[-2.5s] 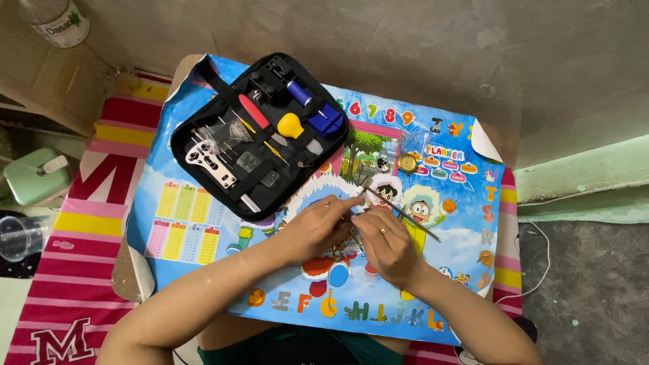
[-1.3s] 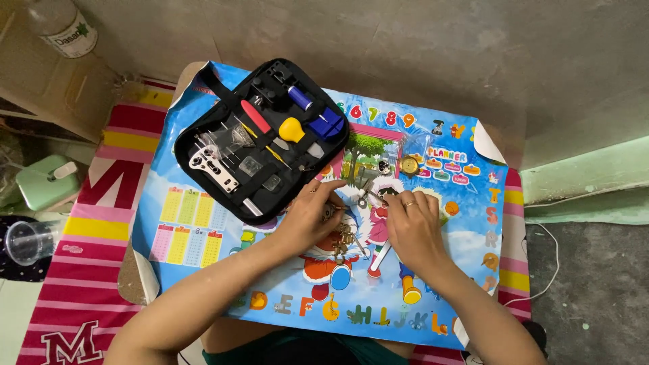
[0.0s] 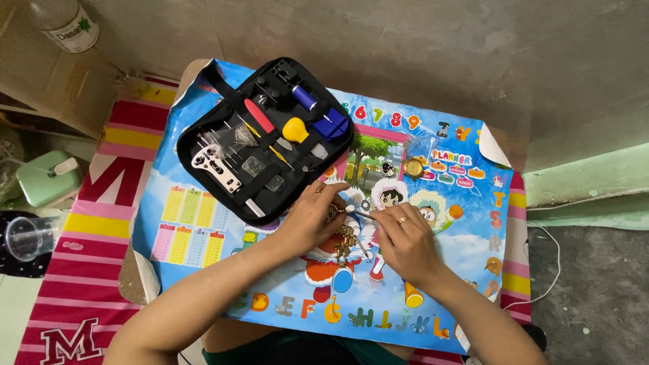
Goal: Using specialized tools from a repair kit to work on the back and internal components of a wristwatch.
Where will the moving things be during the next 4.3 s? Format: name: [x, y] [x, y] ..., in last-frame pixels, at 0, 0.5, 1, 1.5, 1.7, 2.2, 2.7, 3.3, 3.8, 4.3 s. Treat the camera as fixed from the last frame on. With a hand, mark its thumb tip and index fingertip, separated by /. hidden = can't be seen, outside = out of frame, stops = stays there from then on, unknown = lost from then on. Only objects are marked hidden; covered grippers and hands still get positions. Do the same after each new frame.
gold metal watch band: [336, 210] [334, 209] [337, 211] [334, 202] [334, 200] [329, 198] [333, 199] [335, 205] [344, 221] [346, 223]
slim metal tweezers: [369, 217] [372, 212] [385, 202] [399, 223] stops
left hand: [341, 215]/[350, 188] [340, 216]/[351, 188] [342, 211]/[345, 209] [339, 205]/[338, 202] [341, 202]/[339, 197] [339, 199]/[340, 196] [341, 201]/[344, 196] [344, 207]/[348, 204] [352, 227]/[358, 222] [348, 224]/[349, 221]
right hand: [380, 220]/[370, 217] [383, 218]/[375, 213] [388, 202]/[386, 203] [352, 234]/[350, 228] [354, 235]/[351, 229] [360, 237]/[361, 241] [356, 237]/[359, 240] [362, 229]/[362, 229] [360, 226]/[362, 227] [362, 222]/[356, 225]

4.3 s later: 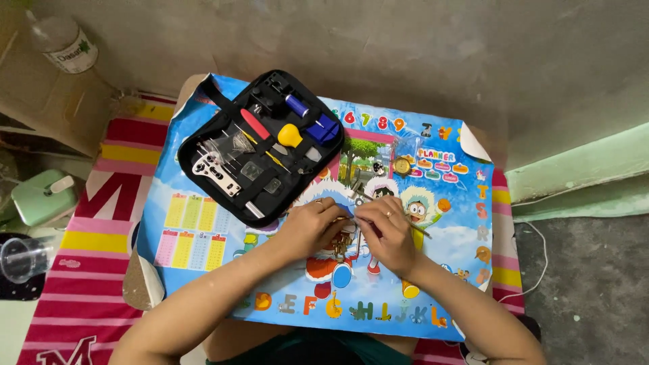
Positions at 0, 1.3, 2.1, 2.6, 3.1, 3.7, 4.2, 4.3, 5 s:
gold metal watch band: [343, 219] [331, 214] stops
left hand: [345, 220]/[346, 218] [334, 212]/[334, 210] stops
right hand: [358, 216]/[353, 219] [385, 156]/[385, 157] [378, 199]/[376, 197] [376, 196]/[377, 198] [381, 165]/[379, 168] [370, 177]/[362, 173] [386, 190]/[380, 191] [385, 189]/[383, 190] [378, 166]/[377, 167]

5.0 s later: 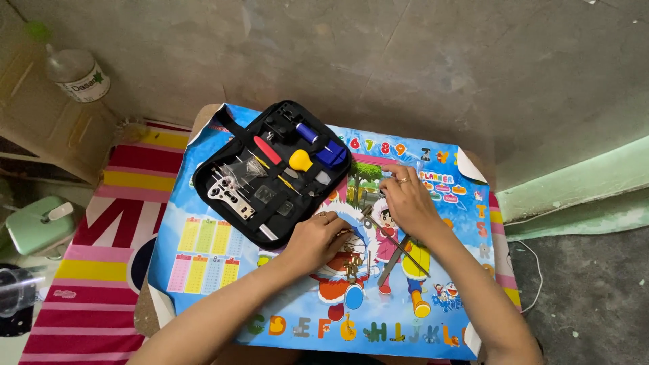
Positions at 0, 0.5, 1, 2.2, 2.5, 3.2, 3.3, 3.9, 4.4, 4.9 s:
gold metal watch band: [343, 234] [343, 234] [346, 234] [347, 240] [335, 226] [342, 226] [346, 231] [354, 239] stops
left hand: [347, 234]/[347, 231] [348, 233]/[348, 232] [348, 234]/[348, 231] [361, 251]/[361, 245] [350, 232]/[350, 228] [348, 230]/[349, 227] [353, 235]/[355, 231] [361, 244]/[363, 240] stops
right hand: [385, 188]/[384, 189] [389, 198]/[386, 189] [391, 184]/[383, 172] [365, 243]/[360, 241] [369, 246]/[368, 247] [367, 248]/[360, 247] [370, 245]/[363, 245] stops

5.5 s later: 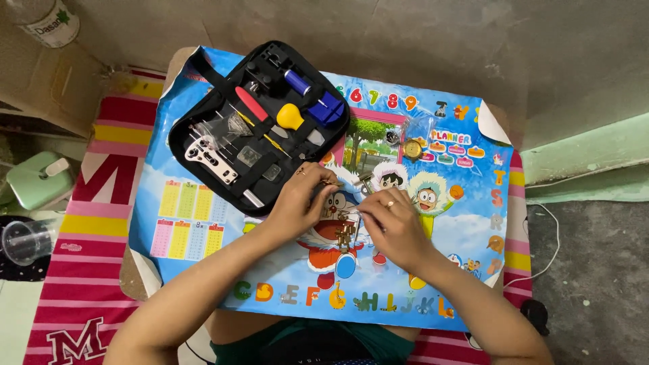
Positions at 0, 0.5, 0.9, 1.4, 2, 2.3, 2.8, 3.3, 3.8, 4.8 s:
gold metal watch band: [330, 186] [329, 184] [328, 183] [328, 186] [325, 187] [324, 186] [334, 198] [342, 199] stops
left hand: [336, 186]/[337, 185] [337, 186]/[335, 185] [337, 187]/[336, 183] [337, 187]/[336, 186] [335, 188]/[334, 186] [334, 188]/[335, 186] [342, 198]/[342, 195] [345, 203]/[346, 199] stops
right hand: [364, 209]/[359, 212] [353, 212]/[350, 213] [358, 220]/[354, 208] [371, 203]/[367, 203] [356, 204]/[355, 199] [354, 207]/[349, 206] [367, 192]/[359, 188] [362, 194]/[353, 195] stops

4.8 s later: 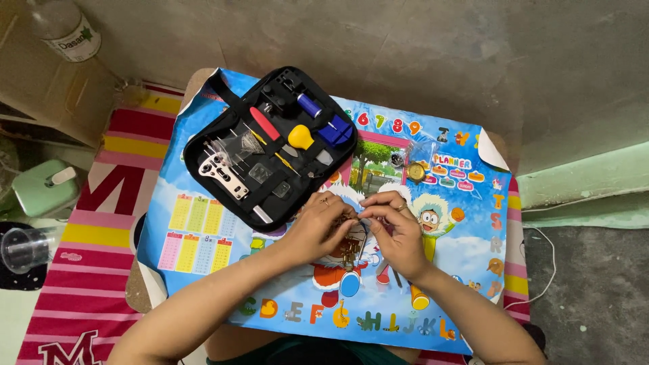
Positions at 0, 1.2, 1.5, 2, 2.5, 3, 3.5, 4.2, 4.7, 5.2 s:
gold metal watch band: [350, 218] [349, 219] [335, 208] [328, 193] [326, 190] [330, 194] [343, 208] [344, 214] stops
left hand: [353, 221]/[353, 216] [354, 223]/[355, 219] [347, 209]/[348, 205] [336, 195]/[337, 189] [336, 191]/[335, 186] [339, 198]/[341, 192] [349, 213]/[353, 208] [348, 218]/[352, 213] [351, 221]/[350, 217] [350, 220]/[346, 217]
right hand: [369, 215]/[360, 216] [363, 213]/[357, 213] [373, 203]/[368, 202] [359, 218]/[354, 218] [343, 210]/[338, 210] [354, 207]/[343, 209] [362, 209]/[353, 210] [360, 209]/[351, 210] stops

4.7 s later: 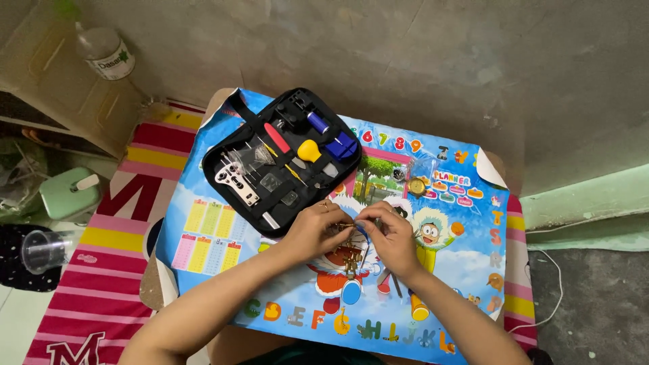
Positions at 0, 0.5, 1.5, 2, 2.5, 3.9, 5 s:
gold metal watch band: [345, 224] [344, 224] [342, 219] [341, 220] [341, 220] [342, 218] [337, 211]
slim metal tweezers: [394, 279] [394, 279] [394, 279] [384, 252] [375, 229] [379, 227] [389, 220]
left hand: [352, 228]/[351, 225] [352, 228]/[348, 225] [346, 220]/[345, 217] [352, 219]/[347, 215] [349, 218]/[345, 215] [350, 220]/[345, 215] [347, 214]/[344, 210]
right hand: [361, 218]/[355, 218] [357, 219]/[353, 220] [373, 229]/[366, 212] [395, 251]/[391, 234] [381, 243]/[381, 234] [384, 238]/[384, 230] [384, 226]/[383, 227]

